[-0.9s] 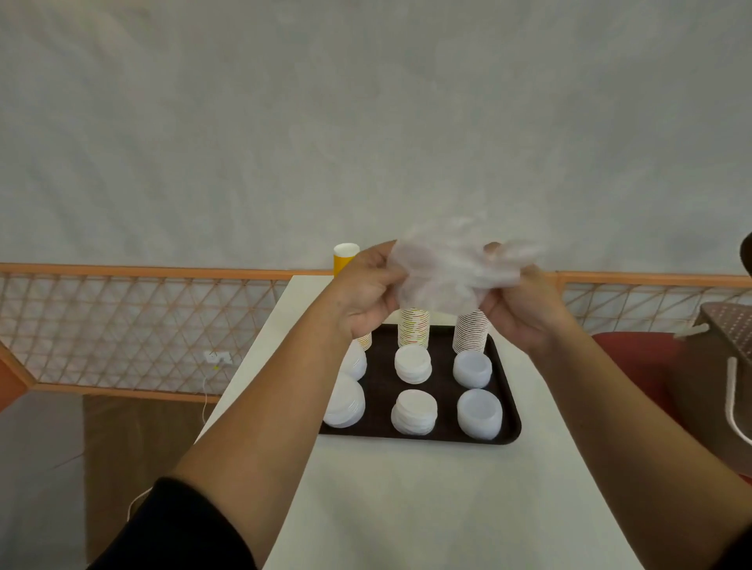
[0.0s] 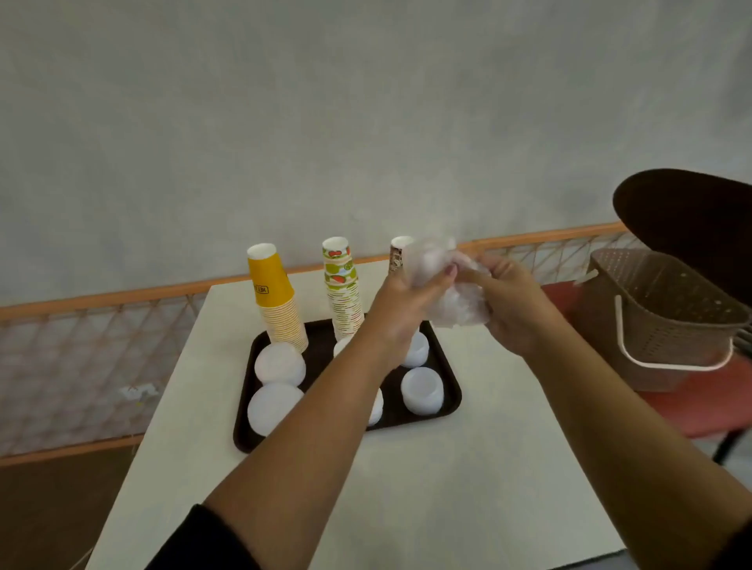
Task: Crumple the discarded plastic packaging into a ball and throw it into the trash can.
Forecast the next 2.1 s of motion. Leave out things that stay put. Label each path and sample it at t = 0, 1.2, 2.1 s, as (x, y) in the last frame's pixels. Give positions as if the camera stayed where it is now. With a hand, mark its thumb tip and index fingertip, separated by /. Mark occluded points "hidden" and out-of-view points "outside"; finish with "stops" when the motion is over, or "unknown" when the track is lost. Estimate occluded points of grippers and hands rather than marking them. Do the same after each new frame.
clear plastic packaging: (449, 286) outside outside
left hand: (456, 264)/(463, 264) outside outside
right hand: (449, 265)/(436, 262) outside outside

